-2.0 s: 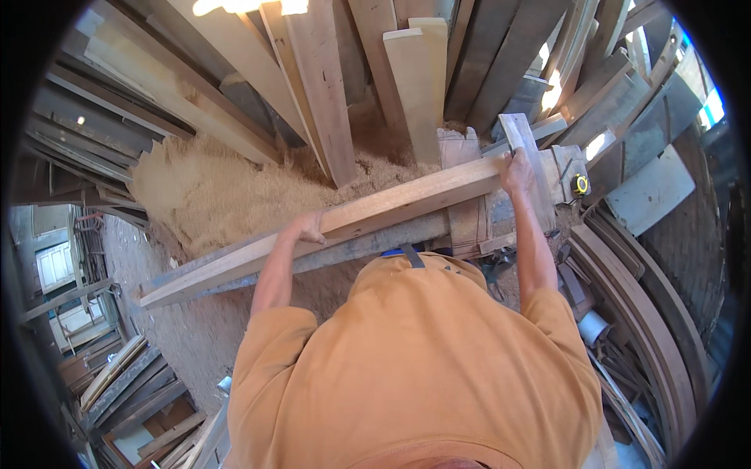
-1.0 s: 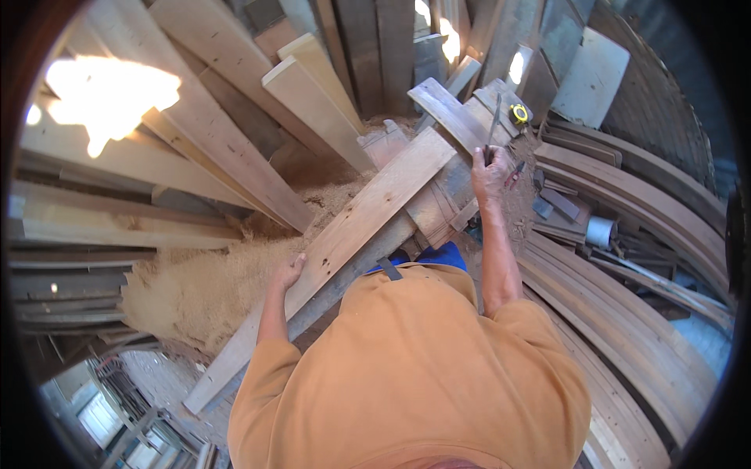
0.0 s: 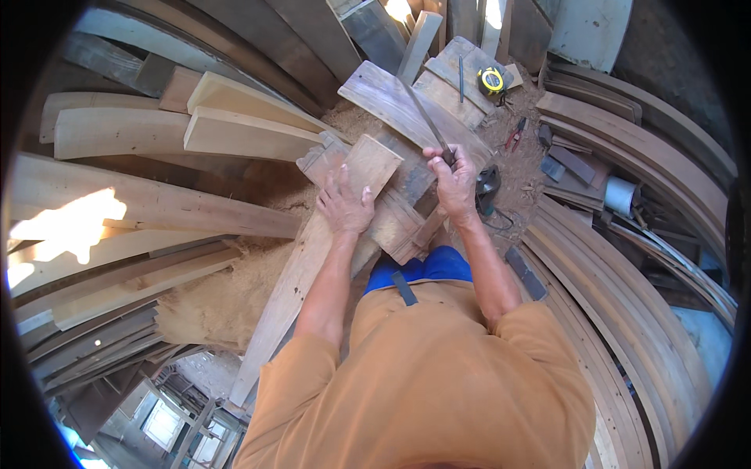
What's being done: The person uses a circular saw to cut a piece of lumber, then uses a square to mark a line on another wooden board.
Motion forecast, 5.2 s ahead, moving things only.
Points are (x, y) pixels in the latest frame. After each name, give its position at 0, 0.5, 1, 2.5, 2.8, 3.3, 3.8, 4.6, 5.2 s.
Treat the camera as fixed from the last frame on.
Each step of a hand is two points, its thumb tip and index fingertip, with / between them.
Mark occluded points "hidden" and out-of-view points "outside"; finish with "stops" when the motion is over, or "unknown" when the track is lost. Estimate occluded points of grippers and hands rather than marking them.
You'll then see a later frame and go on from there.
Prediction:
long pale wooden plank: (307, 258) (308, 256) (308, 256) (308, 256) (308, 256) (308, 256) (308, 256) (313, 229) (336, 204)
metal try square with black handle: (432, 127) (391, 138) (386, 125) (371, 134) (373, 135) (371, 134) (370, 133) (474, 128) (496, 161)
left hand: (366, 190)/(343, 165) (361, 194)/(339, 168) (363, 195)/(341, 169) (368, 196)/(345, 168) (367, 196)/(344, 168) (367, 198)/(343, 169) (369, 197)/(345, 169) (393, 169)/(388, 140) (385, 207)/(389, 192)
right hand: (435, 157)/(434, 154) (409, 168)/(409, 167) (418, 167)/(412, 161) (402, 170)/(403, 172) (401, 169)/(402, 171) (403, 170)/(403, 170) (403, 170)/(404, 171) (487, 188)/(486, 186) (496, 217)/(496, 216)

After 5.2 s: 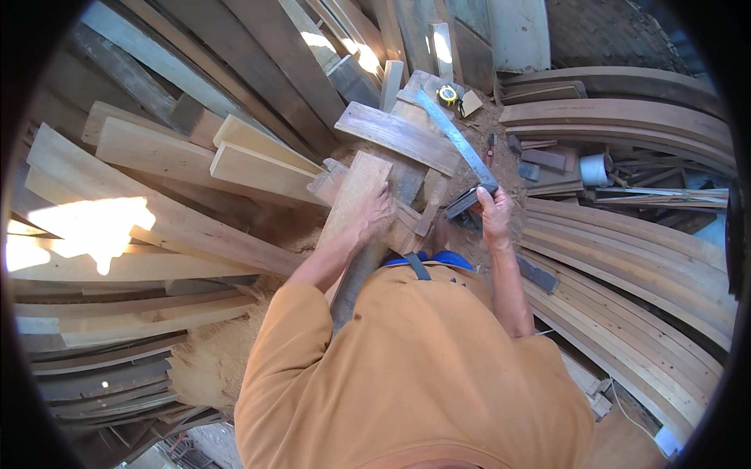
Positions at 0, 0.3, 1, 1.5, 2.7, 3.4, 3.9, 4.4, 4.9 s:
long pale wooden plank: (343, 220) (333, 263) (333, 263) (333, 263) (307, 325) (308, 351) (311, 347) (310, 353) (296, 366)
metal try square with black handle: (461, 143) (432, 146) (349, 179) (348, 173) (351, 170) (368, 170) (394, 150) (418, 130) (390, 150)
left hand: (385, 218)/(386, 206) (363, 226)/(372, 183) outside outside (339, 310)/(305, 280) (358, 305)/(323, 273) (344, 327)/(314, 302) (343, 328)/(307, 303) (332, 341)/(297, 317)
right hand: (476, 187)/(476, 187) (445, 181)/(443, 181) (354, 215)/(358, 203) (363, 216)/(360, 206) (368, 212)/(368, 200) (385, 201)/(390, 193) (399, 172)/(411, 159) (417, 145)/(422, 138) (388, 170)/(399, 161)

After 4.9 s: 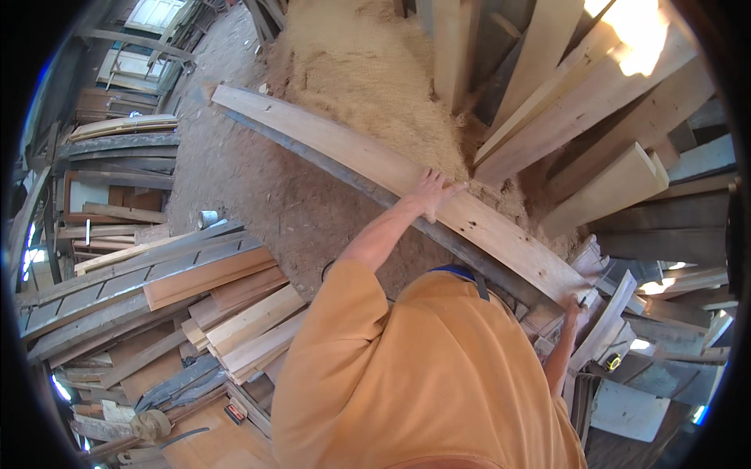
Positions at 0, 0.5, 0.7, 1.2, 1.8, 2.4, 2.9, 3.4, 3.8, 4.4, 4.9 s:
long pale wooden plank: (393, 171) (433, 197) (446, 198) (451, 206) (439, 199) (409, 175) (405, 180) (404, 177) (401, 176) (406, 180) (416, 171)
metal try square with black handle: (587, 298) (580, 290) (596, 295) (611, 316) (599, 313) (589, 303) (586, 311) (591, 315) (589, 314) (600, 302) hidden
left hand: (429, 223)/(461, 185) (473, 236)/(490, 205) (479, 234)/(498, 211) (481, 232)/(492, 205) (489, 240)/(507, 199) (445, 226)/(478, 189) (452, 236)/(474, 195) (405, 183)/(398, 193) (406, 182)/(397, 188) (411, 181)/(397, 186) (422, 192)/(420, 167)
right hand: (572, 293)/(574, 301) (568, 289)/(568, 298) (582, 311)/(576, 315) (596, 328)/(586, 328) (584, 315)/(581, 322) (578, 296)/(584, 298) (577, 306)/(575, 310) (579, 306)/(578, 311) (579, 305)/(578, 309) (588, 308)/(584, 312) (602, 286)/(602, 295)

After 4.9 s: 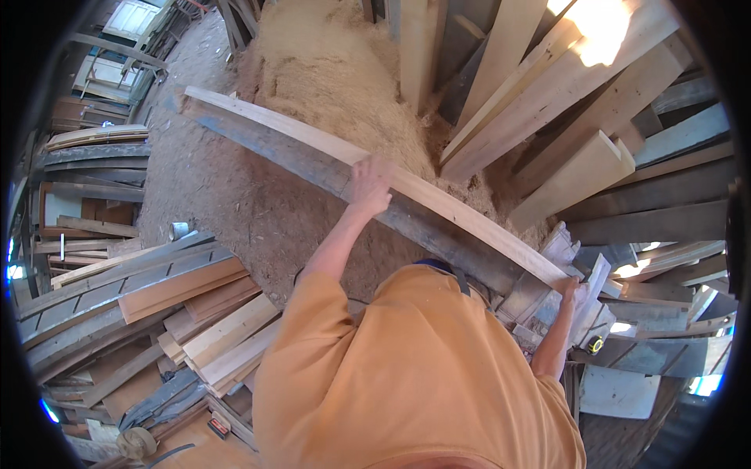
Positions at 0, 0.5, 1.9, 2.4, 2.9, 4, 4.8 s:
long pale wooden plank: (381, 171) (405, 192) (525, 254) (509, 246) (477, 237) (473, 241) (482, 242)
metal try square with black handle: hidden hidden (600, 317) (584, 300) (587, 302) (560, 286) (561, 271)
left hand: (388, 190)/(385, 165) (391, 190)/(404, 177) (577, 281)/(569, 278) (530, 274)/(538, 244) (487, 273)/(518, 248) (483, 276)/(521, 257) (483, 274)/(525, 257)
right hand: (574, 272)/(576, 281) (564, 282)/(567, 285) (581, 340)/(581, 335) (565, 325)/(564, 322) (568, 330)/(567, 326) (541, 314)/(539, 313) (538, 304)/(536, 304)

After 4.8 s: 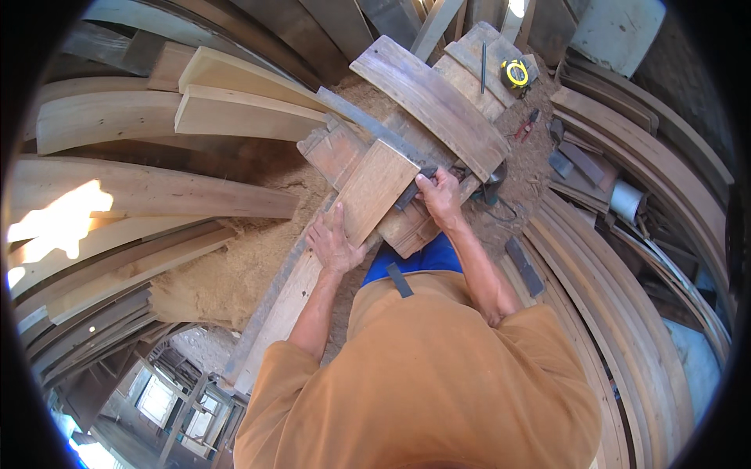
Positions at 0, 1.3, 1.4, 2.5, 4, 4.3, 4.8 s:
long pale wooden plank: (310, 265) (318, 250) (318, 249) (347, 218) (309, 262) stops
metal try square with black handle: (378, 130) (412, 112) (413, 113) (438, 113) (450, 95) (458, 57) (379, 145)
left hand: (361, 242)/(339, 202) (336, 241)/(341, 193) (334, 240)/(341, 194) (377, 128)/(375, 137) (388, 187)/(378, 152) (387, 186)/(372, 152) (387, 184)/(364, 156)
right hand: (416, 176)/(417, 175) (428, 159)/(429, 169) (420, 158)/(424, 169) (424, 173)/(433, 161) (515, 65)/(513, 74) (528, 75)/(519, 79) (426, 175)/(422, 171)

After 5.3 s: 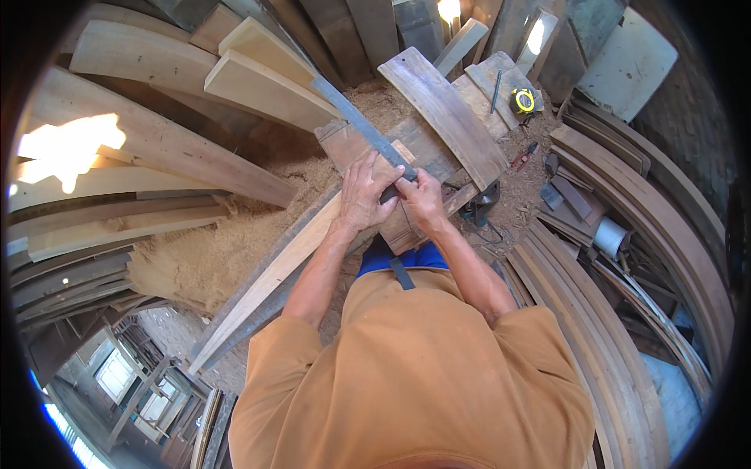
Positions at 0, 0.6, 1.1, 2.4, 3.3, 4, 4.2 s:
long pale wooden plank: (305, 240) (304, 242) (304, 240) (305, 239) (303, 242) (301, 243) (292, 253)
metal try square with black handle: (370, 132) (372, 131) (371, 131) (369, 129) (371, 127) (371, 127) (385, 128)
dark pencil: (495, 91) (495, 91) (495, 91) (464, 117) (419, 165) (418, 176) hidden
left hand: (392, 198)/(403, 170) (393, 196)/(404, 168) (394, 195)/(404, 167) (395, 200)/(406, 171) (397, 199)/(407, 171) (396, 198)/(405, 166) (389, 195)/(379, 154)
right hand: (396, 179)/(397, 177) (399, 180)/(400, 177) (398, 181)/(399, 176) (476, 128)/(465, 116) (421, 167)/(417, 159) (404, 179)/(406, 180) (416, 173)/(419, 174)

